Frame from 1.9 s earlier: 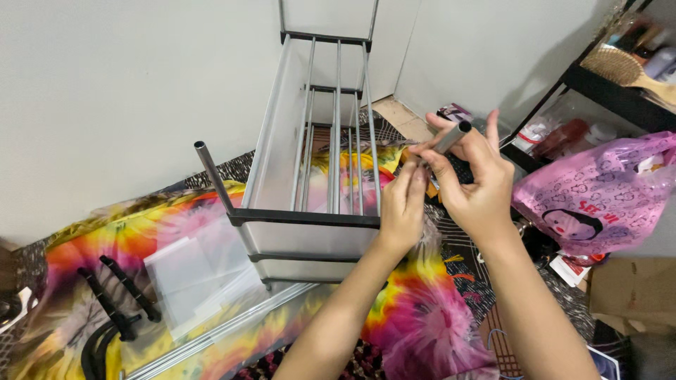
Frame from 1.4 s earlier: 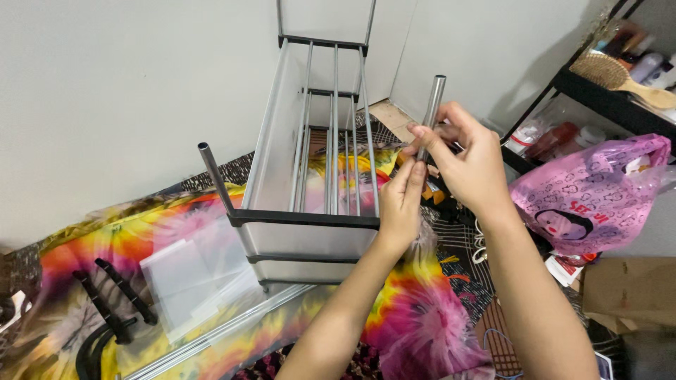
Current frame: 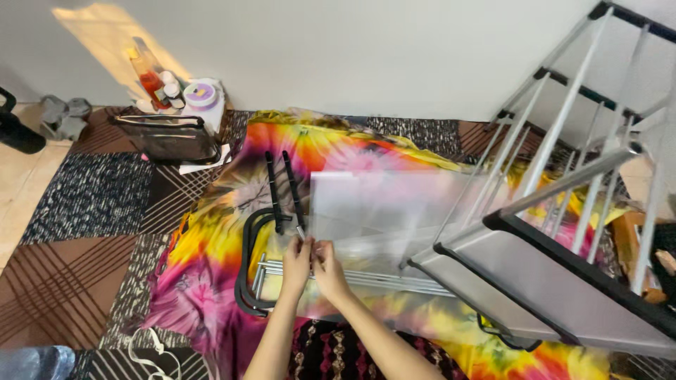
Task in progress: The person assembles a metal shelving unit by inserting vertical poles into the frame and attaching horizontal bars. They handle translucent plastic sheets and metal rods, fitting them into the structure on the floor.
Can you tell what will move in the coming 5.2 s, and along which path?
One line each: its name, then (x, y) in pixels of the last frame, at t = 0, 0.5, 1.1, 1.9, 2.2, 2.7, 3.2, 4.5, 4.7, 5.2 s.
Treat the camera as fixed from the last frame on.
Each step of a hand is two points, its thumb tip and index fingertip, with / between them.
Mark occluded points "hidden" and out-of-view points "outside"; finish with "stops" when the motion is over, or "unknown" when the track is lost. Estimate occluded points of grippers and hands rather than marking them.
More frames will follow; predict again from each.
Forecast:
short metal tube: (302, 236) (270, 252) (284, 277) stops
metal shelving rack: (565, 211) (565, 211) (565, 211) (565, 211) (565, 211) (565, 211) (566, 217) (546, 170) (529, 173) (471, 165)
translucent plastic sheet: (354, 213) (354, 213) (354, 215) (348, 211) (342, 204) (346, 203) (378, 232) stops
metal corner pole: outside outside outside outside outside outside outside (554, 181) (490, 146) (310, 95)
left hand: (308, 237)/(312, 240) (271, 255)/(254, 246) (319, 244)/(313, 242) (319, 229)/(315, 228) (309, 218)/(308, 217) (315, 226)/(309, 216) (450, 245)/(444, 224) (526, 233)/(535, 190) (468, 196)/(483, 169) (318, 161)/(326, 105)
right hand: (313, 255)/(316, 245) (316, 274)/(322, 269) (361, 241)/(369, 239) (357, 237)/(368, 224) (351, 233)/(357, 222) (367, 251)/(369, 238) (497, 309)/(488, 312) (485, 283)/(484, 282) (646, 225)/(672, 186) (557, 173)/(579, 140)

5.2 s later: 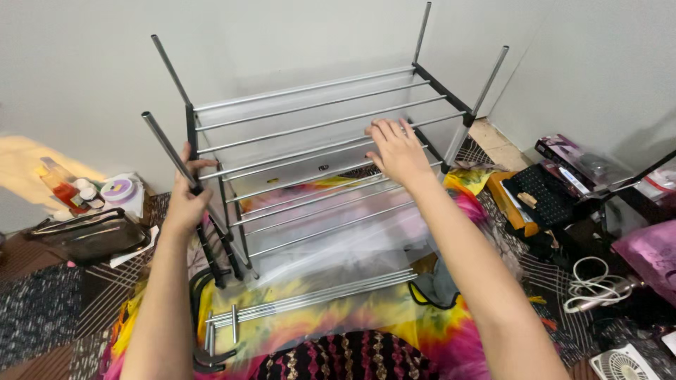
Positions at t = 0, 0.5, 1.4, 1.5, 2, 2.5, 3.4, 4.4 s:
metal shelving rack: (322, 169) (322, 160) (315, 176) (315, 178) (309, 186) stops
metal corner pole: (169, 150) (152, 141) (492, 125) (493, 137) (466, 167) (473, 162) (475, 166) (475, 159)
metal corner pole: (421, 34) (429, 28) (455, 49) (463, 52) (467, 69) (467, 69) (468, 66) (472, 65)
left hand: (207, 196)/(199, 156) (246, 170)/(204, 151) (314, 144)/(307, 159) (338, 146)/(329, 162) (438, 171)/(422, 189) (437, 169)/(422, 188) (436, 166)/(422, 184) (440, 165)/(425, 142)
right hand: (371, 157)/(372, 133) (425, 121)/(429, 97) (509, 98)/(501, 120) (513, 106)/(505, 131) (499, 124)/(497, 158) (489, 133)/(505, 158) (501, 118)/(517, 142) (498, 117)/(514, 141)

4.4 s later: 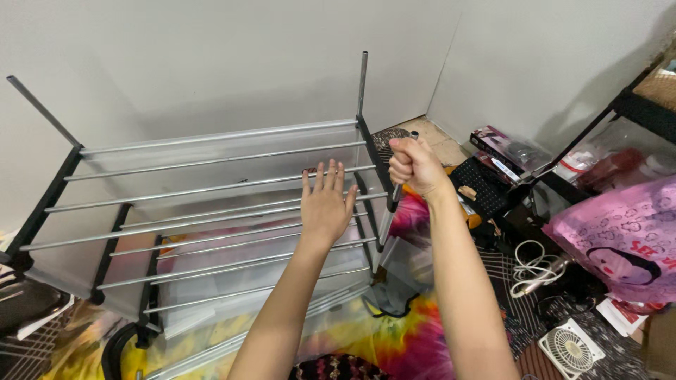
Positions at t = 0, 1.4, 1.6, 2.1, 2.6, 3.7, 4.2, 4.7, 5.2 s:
left hand: (354, 188)/(338, 164) (368, 181)/(344, 152) (368, 183)/(344, 153) (370, 182)/(345, 154) (368, 181)/(345, 154) (368, 182)/(345, 158) (366, 184)/(346, 157) stops
right hand: (396, 137)/(417, 160) (403, 151)/(411, 149) (411, 134)/(406, 140) (418, 125)/(420, 159) (418, 143)/(411, 150) (409, 159)/(396, 171) (397, 160)/(420, 175) (401, 166)/(395, 171) (390, 166)/(412, 182)

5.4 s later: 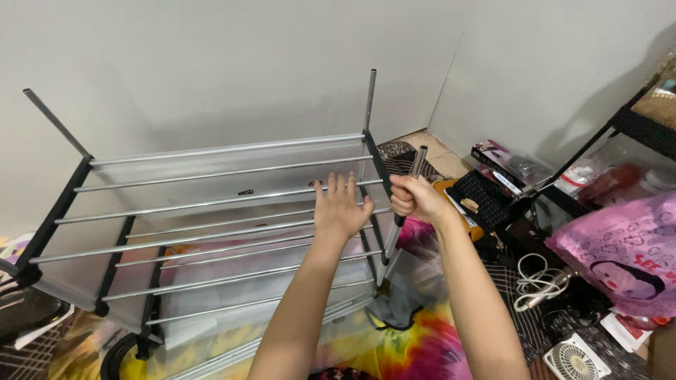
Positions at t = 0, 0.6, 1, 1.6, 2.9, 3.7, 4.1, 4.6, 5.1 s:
right hand: (396, 174)/(416, 194) (402, 162)/(409, 185) (397, 167)/(414, 186) (400, 168)/(406, 196) (401, 178)/(400, 186) (400, 175)/(420, 194) (403, 180)/(397, 189) (399, 171)/(405, 198) (400, 181)/(397, 190)

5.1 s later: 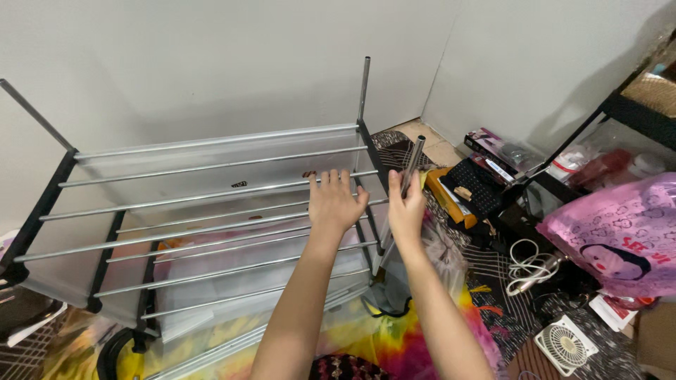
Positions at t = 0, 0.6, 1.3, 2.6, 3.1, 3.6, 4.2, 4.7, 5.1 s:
metal corner pole: (410, 171) (411, 165) (481, 75) (181, 303) (157, 334) (184, 335) stops
left hand: (360, 187)/(342, 174) (361, 189)/(344, 170) (355, 185)/(338, 165) (147, 308)/(144, 295) (142, 333)/(143, 331) (155, 345)/(152, 341) (128, 319)/(117, 307) (230, 231)/(225, 215) (304, 172)/(292, 154)
right hand: (397, 173)/(394, 183) (398, 160)/(400, 186) (454, 55)/(486, 94) (226, 300)/(218, 293) (191, 330)/(189, 325) (211, 321)/(206, 317) (203, 310)/(186, 307) (306, 235)/(286, 225) (386, 113)/(385, 105)

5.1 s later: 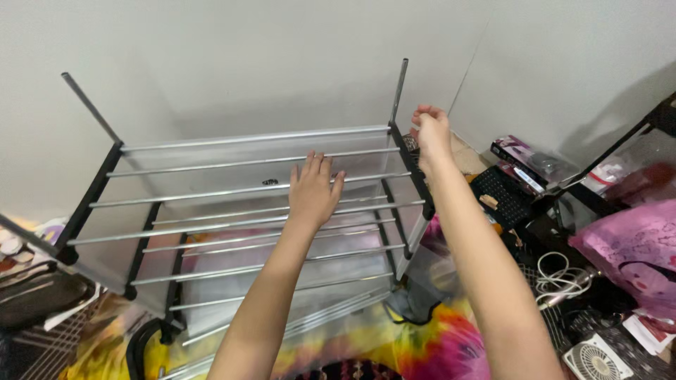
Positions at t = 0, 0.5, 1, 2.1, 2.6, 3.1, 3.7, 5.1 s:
metal shelving rack: (264, 216) (257, 222) (242, 245) (250, 248) (260, 248) stops
metal corner pole: (399, 91) (413, 95) (432, 114) (437, 128) (439, 128) (440, 129) (446, 125) (446, 127)
left hand: (342, 174)/(329, 157) (375, 158)/(355, 134) (398, 162)/(374, 144) (394, 183)/(376, 160) stops
right hand: (422, 119)/(421, 111) (399, 96)/(402, 101) (425, 95)/(413, 111) (428, 112)/(419, 131) (427, 115)/(427, 133) (429, 117)/(423, 136) (434, 113)/(432, 127) (450, 97)/(438, 127)

